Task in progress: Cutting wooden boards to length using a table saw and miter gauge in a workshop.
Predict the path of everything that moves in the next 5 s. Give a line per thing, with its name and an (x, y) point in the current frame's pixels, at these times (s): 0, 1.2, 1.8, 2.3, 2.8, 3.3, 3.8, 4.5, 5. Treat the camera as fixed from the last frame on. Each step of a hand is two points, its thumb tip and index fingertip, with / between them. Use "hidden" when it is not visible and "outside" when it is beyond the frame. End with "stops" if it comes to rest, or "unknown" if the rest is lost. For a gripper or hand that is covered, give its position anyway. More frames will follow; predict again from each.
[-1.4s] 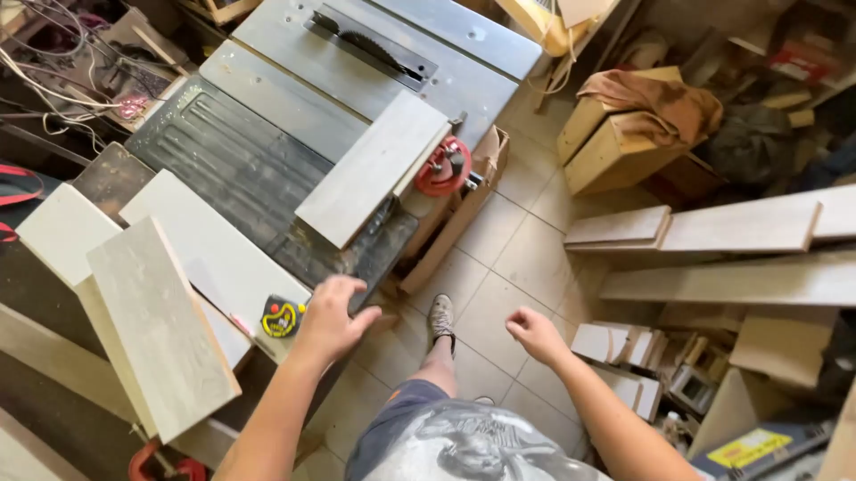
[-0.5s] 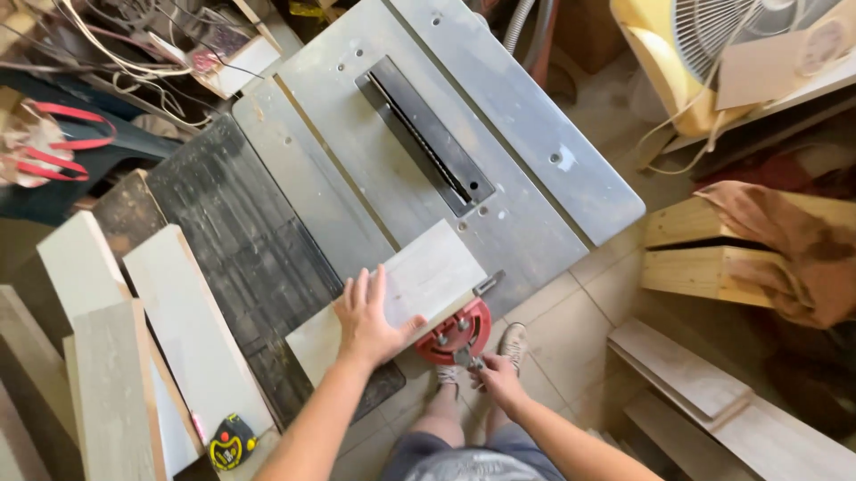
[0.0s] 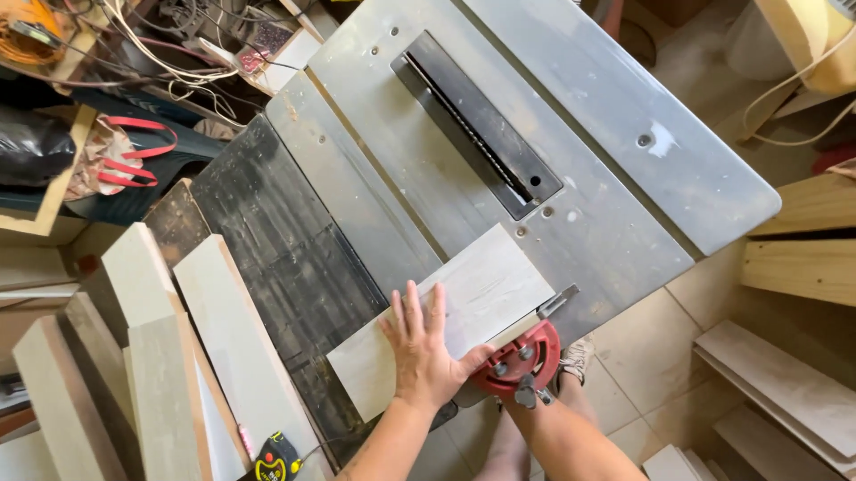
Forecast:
light grey wooden board: (441, 318) (418, 351) (434, 356) (457, 336) (468, 324) (472, 321) (470, 316) (458, 307) (457, 309)
red miter gauge: (519, 361) (519, 371) (518, 400) (522, 395) (524, 382) (525, 374) (524, 373) (511, 354) (513, 370)
left hand: (489, 350)/(435, 284) (497, 355)/(444, 289) (504, 373)/(455, 292) (507, 368)/(472, 281) (504, 367)/(478, 277) (514, 360)/(480, 275) (514, 357)/(480, 271) (507, 345)/(472, 260) (506, 344)/(472, 261)
right hand: (438, 351)/(450, 324) (544, 416)/(554, 416) (538, 403)/(533, 376) (536, 402)/(534, 373) (541, 398)/(549, 365) (533, 385)/(540, 355) (536, 398)/(538, 358) (542, 389)/(575, 369) (531, 393)/(527, 359)

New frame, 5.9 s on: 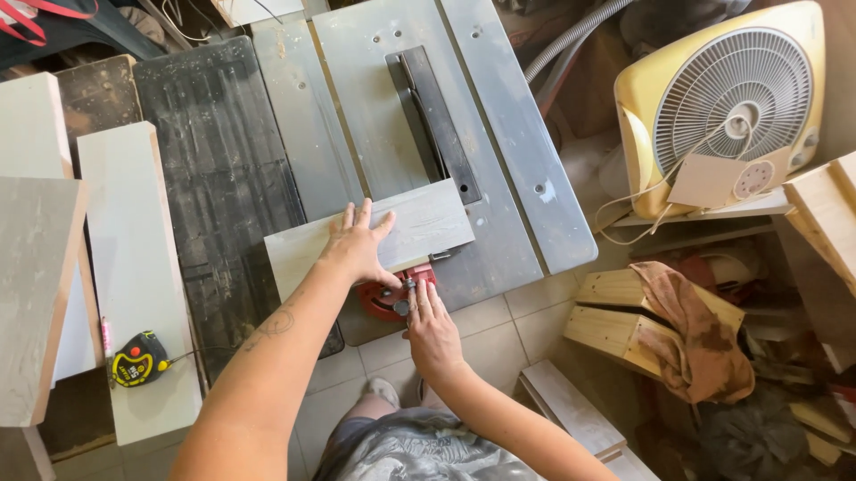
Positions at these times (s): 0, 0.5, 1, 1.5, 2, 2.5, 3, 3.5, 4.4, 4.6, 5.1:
light grey wooden board: (369, 240) (361, 237) (359, 230) (355, 224) (352, 214) (348, 202) (343, 193) (339, 183) (334, 163) (334, 163) (340, 215)
red miter gauge: (399, 293) (400, 286) (398, 280) (395, 275) (392, 266) (387, 255) (384, 247) (382, 238) (376, 217) (377, 217) (392, 268)
left hand: (400, 289)/(391, 216) (396, 282)/(387, 213) (393, 275)/(385, 207) (390, 269)/(383, 202) (387, 259)/(380, 192) (384, 246)/(376, 180) (382, 235)/(374, 171) (380, 226)/(372, 162) (373, 203)/(367, 142) (372, 202)/(367, 141) (387, 261)/(370, 196)
right hand: (404, 341)/(411, 288) (402, 320)/(413, 279) (395, 305)/(413, 273) (395, 298)/(412, 268) (393, 289)/(408, 259) (388, 278)/(405, 248) (384, 269)/(402, 240) (382, 261)/(400, 231) (378, 240)/(395, 211) (379, 238)/(392, 211) (395, 295)/(404, 260)

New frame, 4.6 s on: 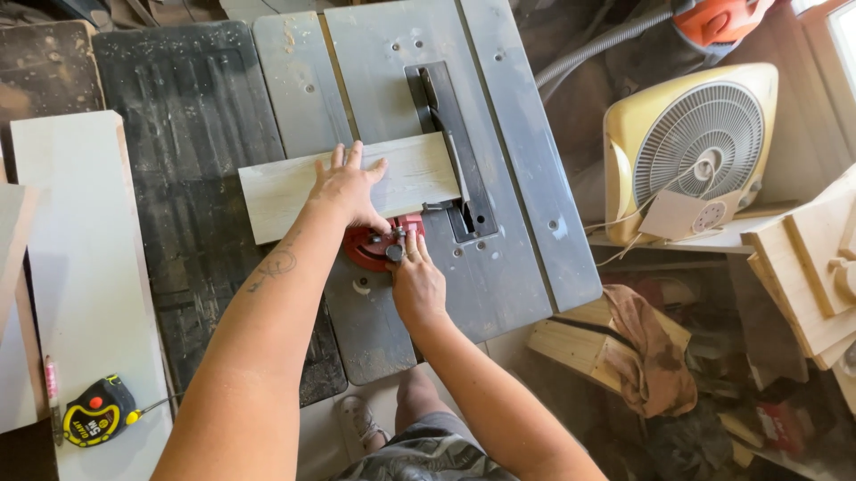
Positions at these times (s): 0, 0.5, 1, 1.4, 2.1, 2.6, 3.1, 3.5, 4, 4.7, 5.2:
light grey wooden board: (349, 186) (357, 244) (363, 272) (360, 277) (574, 275) (570, 286) (599, 276) (560, 269) (562, 297) (558, 298) (593, 301)
red miter gauge: (384, 242) (401, 301) (408, 333) (410, 336) stops
left hand: (391, 233)/(385, 163) (409, 303)/(389, 226) (328, 321)/(293, 246) (314, 317)/(287, 305) (472, 399)/(456, 386) (442, 450)/(438, 456) (437, 464)/(432, 467) (433, 454)/(429, 460) (432, 454)/(427, 460) (425, 464)/(420, 469) (428, 463)/(423, 469)
right hand: (386, 266)/(401, 237) (404, 330)/(416, 294) (408, 378)/(431, 354) (407, 383)/(426, 344) (606, 281)/(598, 261) (584, 264)/(568, 233) (616, 253)/(609, 225) (580, 244)/(583, 225) (577, 272)/(565, 241) (574, 275)/(563, 243) (619, 283)/(621, 248)

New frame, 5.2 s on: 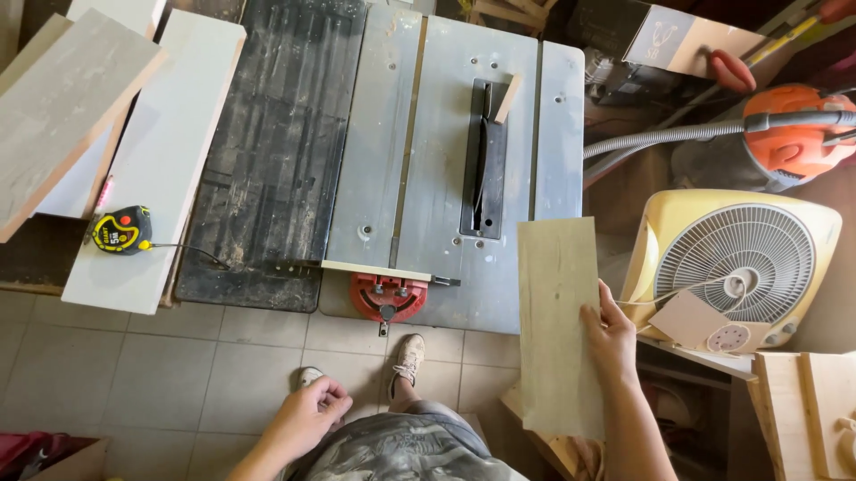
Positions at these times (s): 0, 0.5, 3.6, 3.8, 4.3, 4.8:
light grey wooden board: (560, 326) (522, 260) (284, 115) stops
light grey wooden board: (64, 118) (64, 118) (43, 97) (42, 101) (28, 130) (297, 250)
left hand: (350, 401)/(343, 405) (468, 391)/(445, 321) (100, 177)/outside (93, 176)/outside (86, 211)/outside (242, 320)/(242, 254)
right hand: (586, 309)/(602, 282) (557, 278)/(560, 250) (439, 314)/(440, 307) (367, 340)/(368, 332) (358, 347)/(362, 337) (361, 316)/(365, 318)

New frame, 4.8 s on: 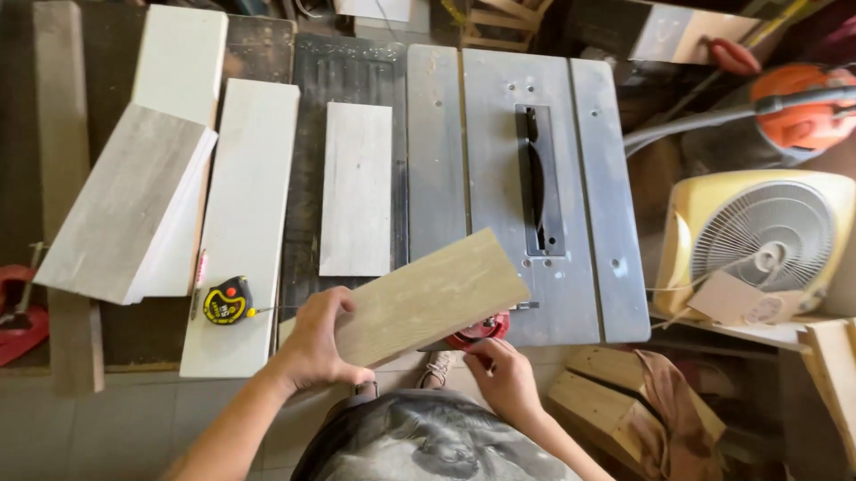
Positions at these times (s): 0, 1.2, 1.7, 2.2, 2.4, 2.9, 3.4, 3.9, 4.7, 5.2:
light grey wooden board: (357, 188) (357, 188) (357, 188) (357, 188) (357, 188) (357, 188) (363, 152) stops
light grey wooden board: (408, 305) (387, 279) (421, 266) (438, 266) (460, 268) (467, 270) (467, 271) (465, 272) (461, 267) (458, 267)
left hand: (367, 379)/(350, 313) (364, 339)/(348, 276) (387, 308)/(397, 249) (425, 275)/(421, 240) (442, 272)/(440, 236) (430, 272)/(446, 237) (388, 231)/(379, 210) (466, 313)/(455, 249) (473, 320)/(457, 252) (470, 322)/(458, 253)
right hand: (466, 356)/(470, 357) (474, 355)/(493, 340) (482, 353)/(487, 338) (468, 360)/(485, 340) (466, 363)/(483, 341) (468, 362)/(485, 339) (508, 332)/(552, 306) (493, 341)/(527, 308) (504, 326)/(552, 295) (501, 327)/(546, 299)

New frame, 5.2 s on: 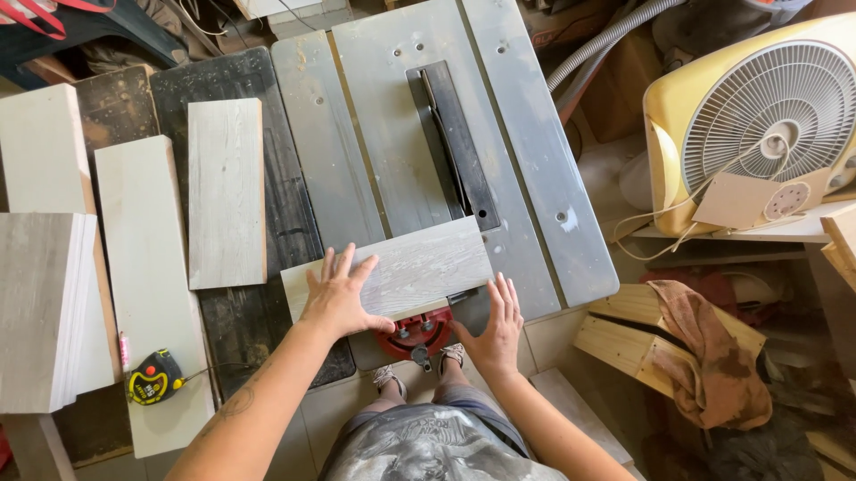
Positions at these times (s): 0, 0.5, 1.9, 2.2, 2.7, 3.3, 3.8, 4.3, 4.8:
light grey wooden board: (226, 192) (221, 193) (159, 228) stops
red miter gauge: (413, 331) (416, 335) (415, 331) (415, 331) (415, 328) (415, 326) (412, 320) (413, 320) (411, 311)
left hand: (398, 336)/(375, 263) (291, 237)/(223, 220) (417, 341)/(407, 246) (418, 332)/(412, 249) (415, 335)/(409, 250) (414, 331)/(408, 246) (416, 321)/(409, 238) (415, 317)/(409, 236) (415, 312)/(408, 231)
right hand: (448, 325)/(486, 284) (433, 363)/(436, 325) (421, 375)/(434, 323) (418, 380)/(434, 323) (427, 373)/(448, 338) (428, 360)/(426, 344) (424, 354)/(423, 346) (419, 357)/(427, 326) (432, 351)/(425, 316)

